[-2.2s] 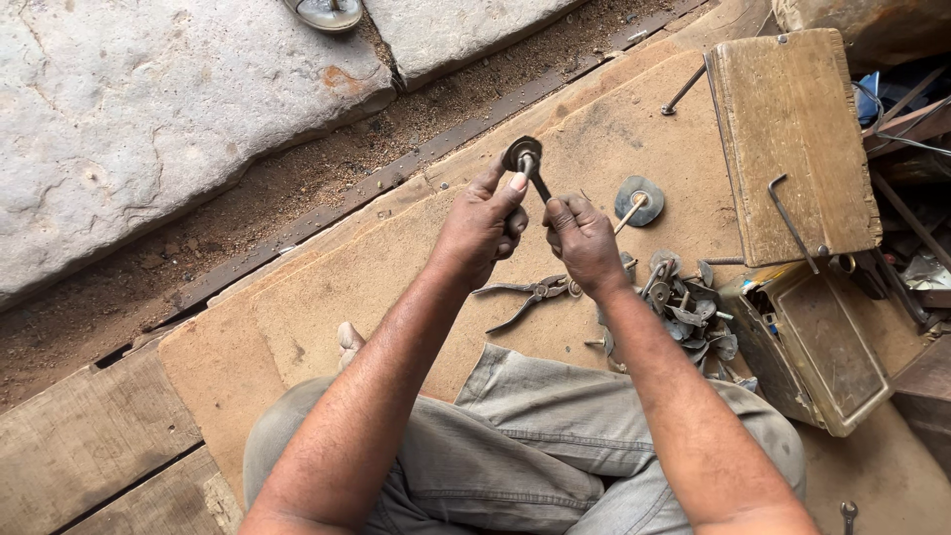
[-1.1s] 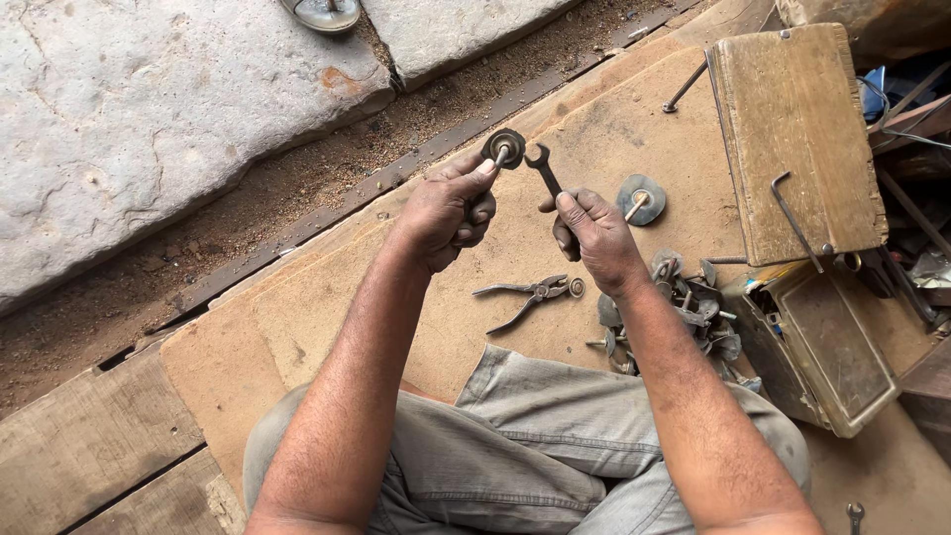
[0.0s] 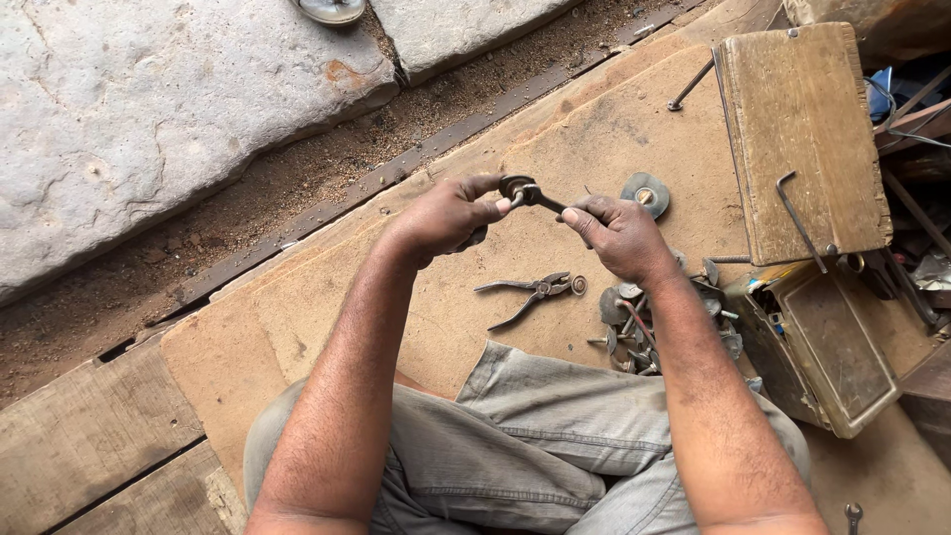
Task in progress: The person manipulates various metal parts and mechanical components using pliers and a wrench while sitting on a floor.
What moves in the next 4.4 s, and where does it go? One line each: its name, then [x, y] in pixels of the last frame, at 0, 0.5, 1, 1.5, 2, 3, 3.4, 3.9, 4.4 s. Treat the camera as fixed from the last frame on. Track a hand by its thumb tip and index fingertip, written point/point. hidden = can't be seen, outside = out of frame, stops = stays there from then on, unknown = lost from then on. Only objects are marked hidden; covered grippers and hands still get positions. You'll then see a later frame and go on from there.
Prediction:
metal hook bolt with round washer: [516, 195] [508, 220] [499, 242] [493, 239] [494, 240] [497, 220] [497, 213] [502, 216] [506, 217]
dark open-ended wrench: [554, 207] [539, 228] [529, 245] [516, 243] [516, 240] [557, 203] [544, 212] [513, 230] [581, 173]
left hand: [508, 206]/[517, 184] [506, 233]/[508, 204] [501, 246]/[491, 244] [487, 235]/[472, 240] [489, 235]/[474, 240] [482, 229]/[487, 253] [485, 226]/[489, 248] [493, 218]/[493, 247] [495, 231]/[495, 251]
right hand: [565, 217]/[563, 219] [544, 233]/[555, 232] [532, 248]/[550, 252] [511, 244]/[538, 251] [515, 243]/[542, 244] [546, 234]/[544, 220] [532, 238]/[530, 229] [516, 242]/[530, 231] [553, 227]/[553, 218]

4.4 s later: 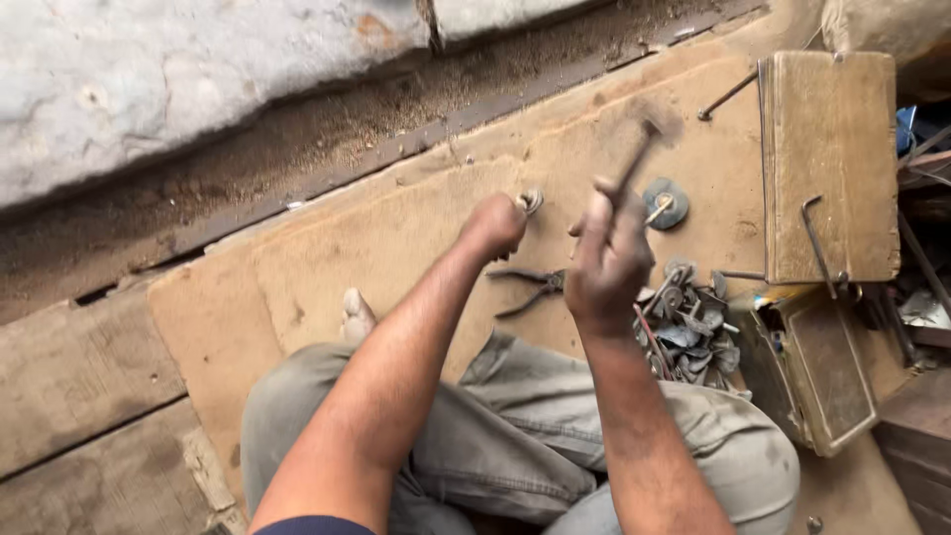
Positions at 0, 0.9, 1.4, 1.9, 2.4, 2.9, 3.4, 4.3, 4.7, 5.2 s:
metal hook bolt with round washer: [528, 202] [532, 202] [535, 165] [543, 148] [549, 146] [558, 143] [583, 163] [596, 174] [589, 179] [569, 162]
dark open-ended wrench: [632, 163] [551, 216] [598, 230] stops
metal pliers: [541, 285] [541, 285] [541, 285] [535, 272] [564, 205] [561, 199] [578, 198] [586, 207] [578, 213] [560, 204]
left hand: [515, 215]/[512, 235] [516, 214]/[516, 237] [518, 181]/[520, 186] [525, 160]/[530, 173] [530, 156]/[523, 141] [537, 156]/[540, 140] [574, 178]/[548, 142] [588, 180]/[570, 192] [579, 180]/[558, 195] [559, 169]/[540, 151]
right hand: [590, 216]/[589, 207] [549, 230]/[558, 236] [556, 269]/[565, 288] [538, 281]/[530, 290] [572, 256]/[557, 225] [562, 263]/[540, 217] [569, 249]/[561, 195] [569, 246]/[547, 237] [559, 249]/[550, 242] [555, 252]/[532, 226]

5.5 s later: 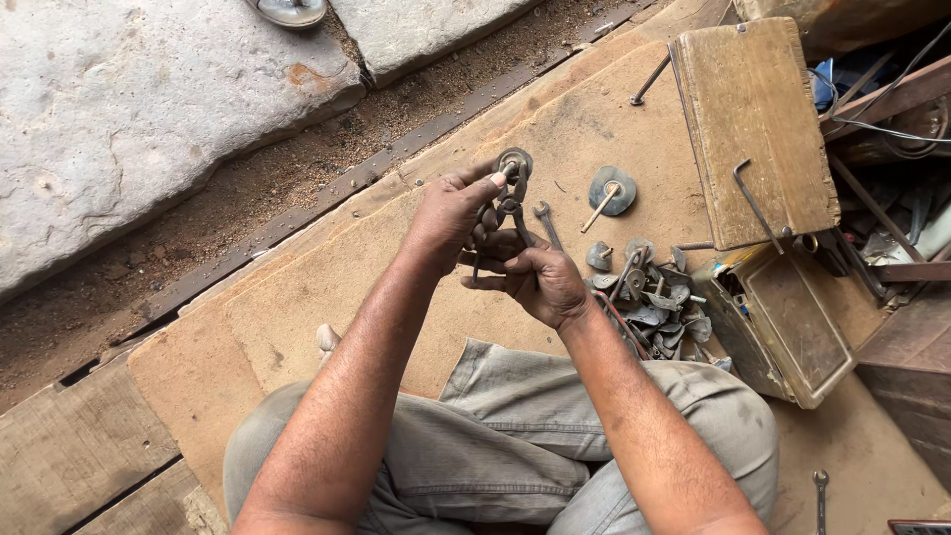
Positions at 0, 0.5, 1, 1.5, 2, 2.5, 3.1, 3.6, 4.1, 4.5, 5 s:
metal hook bolt with round washer: [510, 169] [525, 182] [535, 185] [532, 187] [529, 176] [466, 156] [461, 185] [470, 189] [465, 214] [464, 222] [464, 182]
metal pliers: [510, 208] [527, 210] [533, 214] [530, 216] [530, 212] [529, 212] [540, 208] [530, 204] [501, 217] [501, 227] [511, 211]
left hand: [499, 179]/[495, 162] [516, 194]/[516, 174] [523, 198]/[525, 176] [518, 202]/[538, 181] [525, 192]/[527, 177] [468, 174]/[469, 152] [463, 196]/[453, 173] [465, 197]/[464, 184] [468, 215]/[449, 184] [471, 226]/[451, 182] [446, 171]/[419, 154]
right hand: [510, 264]/[477, 232] [530, 254]/[500, 223] [516, 254]/[504, 245] [512, 260]/[490, 247] [511, 252]/[506, 238] [515, 237]/[511, 217] [559, 233]/[553, 213] [560, 225]/[552, 214] [547, 238]/[525, 208] [530, 246]/[528, 232] [544, 235]/[541, 204]

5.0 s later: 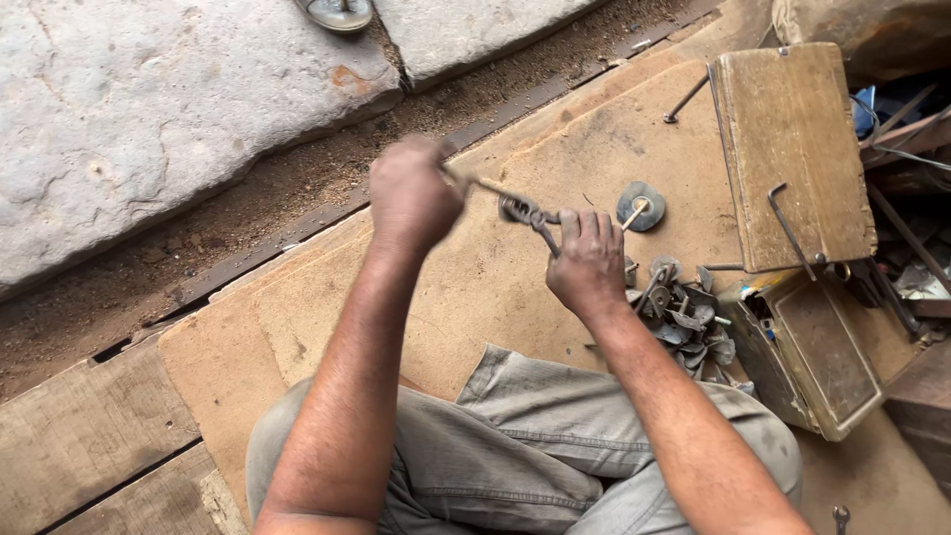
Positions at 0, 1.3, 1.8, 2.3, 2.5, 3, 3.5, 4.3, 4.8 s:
metal hook bolt with round washer: [495, 190] [476, 222] [471, 235] [493, 199] [492, 200] [476, 226] [466, 255] [482, 206] [470, 249]
metal pliers: [539, 220] [510, 241] [506, 250] [521, 226] [522, 223] [512, 243] [503, 264] [516, 227] [506, 261]
left hand: [477, 179]/[452, 161] [422, 110]/[429, 169] [442, 113]/[437, 171] [401, 140]/[444, 179] [397, 134]/[439, 176] [424, 105]/[429, 166] [479, 130]/[450, 184] [399, 115]/[433, 166] [459, 117]/[444, 172]
right hand: [571, 246]/[570, 215] [539, 267]/[534, 229] [538, 264]/[522, 224] [531, 266]/[546, 220] [540, 263]/[546, 219] [543, 264]/[525, 228] [522, 276]/[510, 245] [539, 259]/[536, 220] [533, 268]/[517, 241]

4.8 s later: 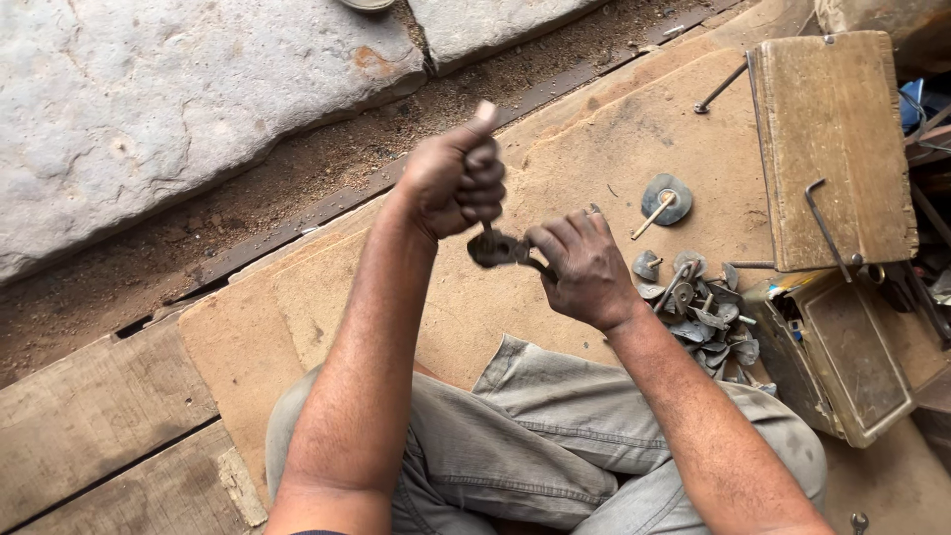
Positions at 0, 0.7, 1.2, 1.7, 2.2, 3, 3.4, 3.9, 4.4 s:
metal hook bolt with round washer: [486, 239] [498, 199] [498, 204] [497, 199] [482, 210] [483, 223] [485, 193] [489, 204] [511, 200]
metal pliers: [522, 253] [531, 221] [530, 225] [528, 222] [521, 227] [533, 237] [535, 220] [535, 227] [553, 219]
left hand: [478, 102]/[461, 159] [414, 105]/[450, 157] [434, 95]/[459, 149] [421, 101]/[452, 153] [451, 84]/[459, 147] [449, 91]/[459, 151] [417, 99]/[454, 152] [424, 96]/[451, 152] [430, 91]/[460, 149]
right hand: [548, 261]/[533, 232] [557, 252]/[552, 215] [549, 261]/[549, 214] [548, 263]/[548, 216] [545, 260]/[533, 209] [557, 266]/[546, 221] [531, 265]/[557, 226] [535, 265]/[556, 218] [572, 252]/[575, 207]

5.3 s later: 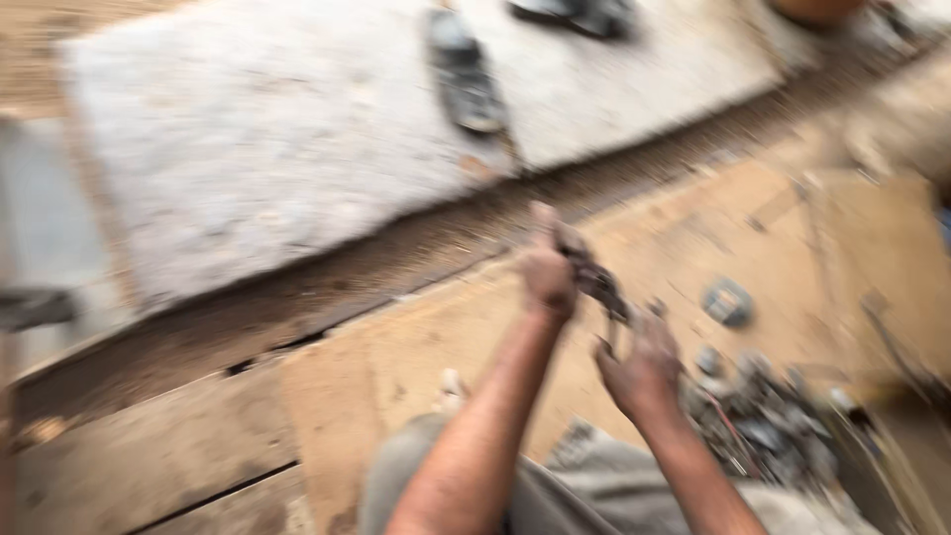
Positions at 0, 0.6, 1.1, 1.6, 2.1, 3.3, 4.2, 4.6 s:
metal hook bolt with round washer: [576, 262] [586, 288] [584, 304] [582, 298] [564, 284] [599, 325] [607, 326] [609, 306]
metal pliers: [611, 302] [618, 314] [612, 322] [603, 319] [673, 316] [597, 365] stops
left hand: [545, 214]/[576, 248] [555, 198]/[575, 249] [543, 213]/[557, 264] [542, 213]/[560, 258] [503, 207]/[531, 244] [569, 236]/[587, 275] [564, 237]/[583, 277] [600, 235]/[579, 243]
right hand: [597, 342]/[634, 302] [602, 346]/[636, 300] [619, 360]/[630, 315] [605, 346]/[620, 331] [643, 340]/[646, 319] [597, 335]/[609, 332] [605, 333]/[618, 333] [620, 327]/[628, 328]

